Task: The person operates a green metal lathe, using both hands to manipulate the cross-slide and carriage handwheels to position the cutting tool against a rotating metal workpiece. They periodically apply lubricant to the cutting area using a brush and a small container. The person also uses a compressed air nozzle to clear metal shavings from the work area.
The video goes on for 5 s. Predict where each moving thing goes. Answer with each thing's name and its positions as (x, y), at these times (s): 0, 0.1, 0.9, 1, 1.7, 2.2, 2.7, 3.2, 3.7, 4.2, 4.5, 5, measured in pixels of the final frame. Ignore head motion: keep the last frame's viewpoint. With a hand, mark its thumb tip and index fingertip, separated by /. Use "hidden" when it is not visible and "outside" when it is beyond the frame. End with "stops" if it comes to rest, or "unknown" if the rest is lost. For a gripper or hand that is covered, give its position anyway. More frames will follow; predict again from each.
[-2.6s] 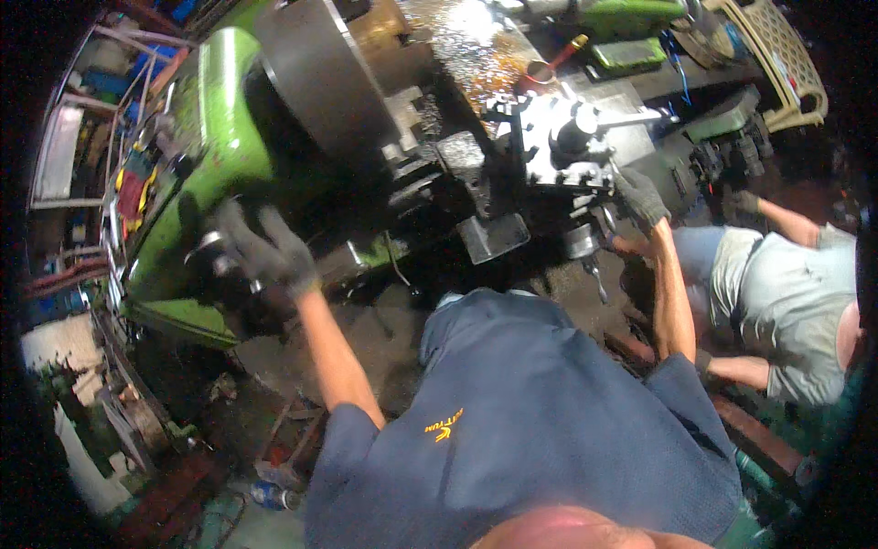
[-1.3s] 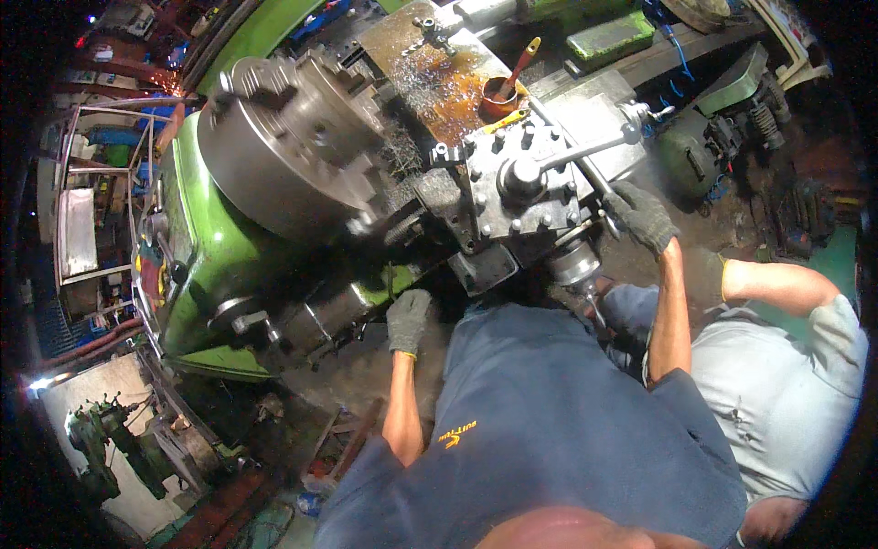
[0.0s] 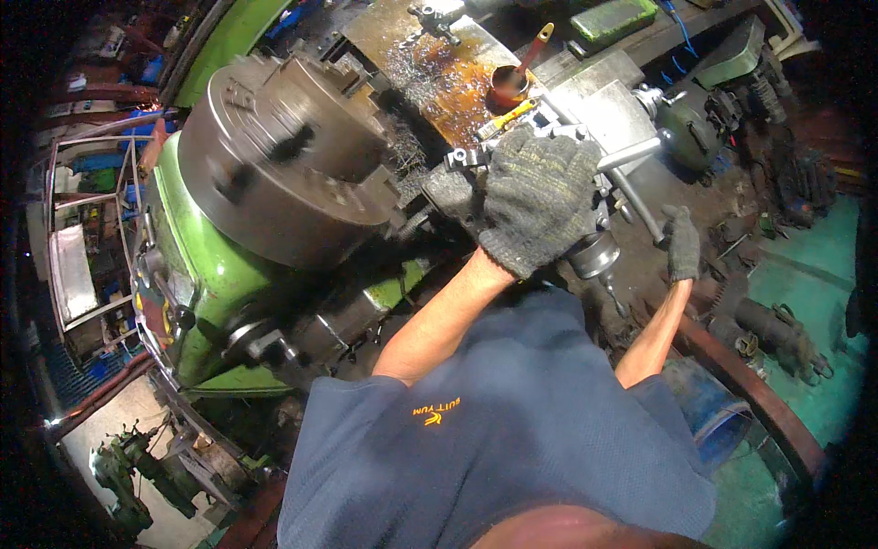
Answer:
red-handled brush with yellow tip: (532, 54) (532, 54) (532, 54) (532, 54) (532, 54) (518, 67) (525, 69) (525, 78) (528, 76) (537, 57) (538, 46) (530, 49)
left hand: (585, 193)/(592, 149) (587, 188)/(590, 154) (583, 189)/(581, 155) (578, 188)/(574, 157) (559, 184)/(551, 155) (559, 185)/(546, 158) (568, 172)/(557, 156) (572, 170)/(560, 156) stops
right hand: (675, 216)/(665, 211) (683, 218)/(673, 217) (703, 135)/(695, 132) (690, 112)/(685, 111) (562, 46)/(556, 34) (504, 57)/(495, 54) (521, 56)/(510, 50) (528, 55)/(518, 53) (531, 54)/(522, 52) (544, 37)/(534, 36) (541, 29)/(534, 26) (538, 29)/(531, 24)

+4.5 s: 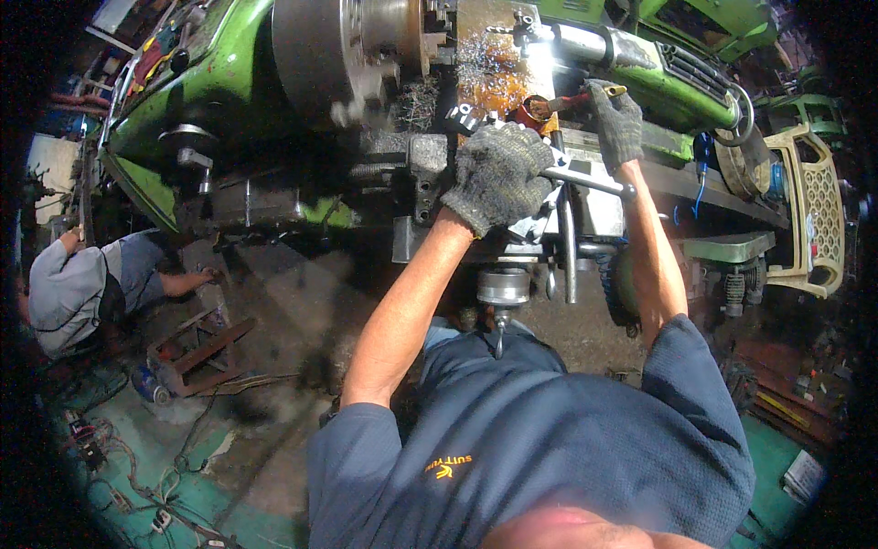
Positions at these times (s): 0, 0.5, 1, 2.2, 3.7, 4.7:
red-handled brush with yellow tip: (580, 97) (573, 93) (548, 32) (494, 25) (484, 30) (577, 90)
left hand: (543, 182)/(539, 163) (545, 181)/(540, 164) (543, 180)/(537, 167) (542, 185)/(537, 169) (550, 182)/(547, 166) (317, 224)/(323, 226)
right hand: (592, 89)/(589, 86) (590, 86)/(588, 82) (560, 37)/(560, 35) (503, 23)/(505, 16) (511, 22)/(507, 15) (598, 86)/(597, 85)

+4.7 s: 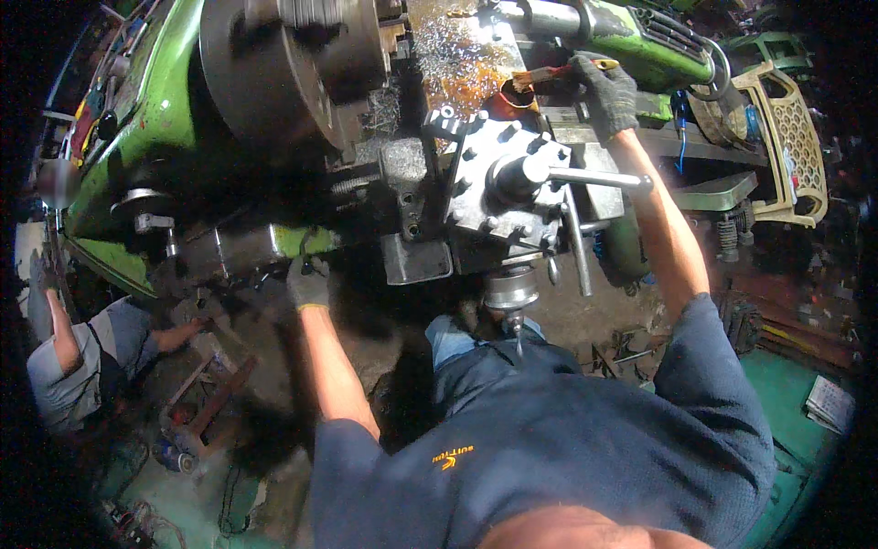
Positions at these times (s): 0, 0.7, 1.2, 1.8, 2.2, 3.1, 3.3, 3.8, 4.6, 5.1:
green lathe tailstock: (656, 47) (656, 47) (601, 57) (630, 54) (633, 47) (630, 42) (631, 44) (597, 47) (601, 38) (597, 37)
left hand: (298, 255)/(305, 256) (362, 295)/(342, 283) (554, 192)/(532, 145) (528, 204)/(520, 175) (546, 218)/(545, 188) (550, 229)/(549, 190) (553, 219)/(554, 180) (529, 208)/(521, 188) (521, 178)/(528, 154) (524, 175)/(531, 155)
right hand: (579, 63)/(577, 61) (654, 128)/(658, 122) (638, 111)/(637, 108) (678, 130)/(674, 130) (687, 134)/(679, 135) (674, 108)/(667, 110) (666, 102)/(662, 104) (636, 107)/(639, 110) (629, 98)/(631, 100) (631, 96)/(632, 100)

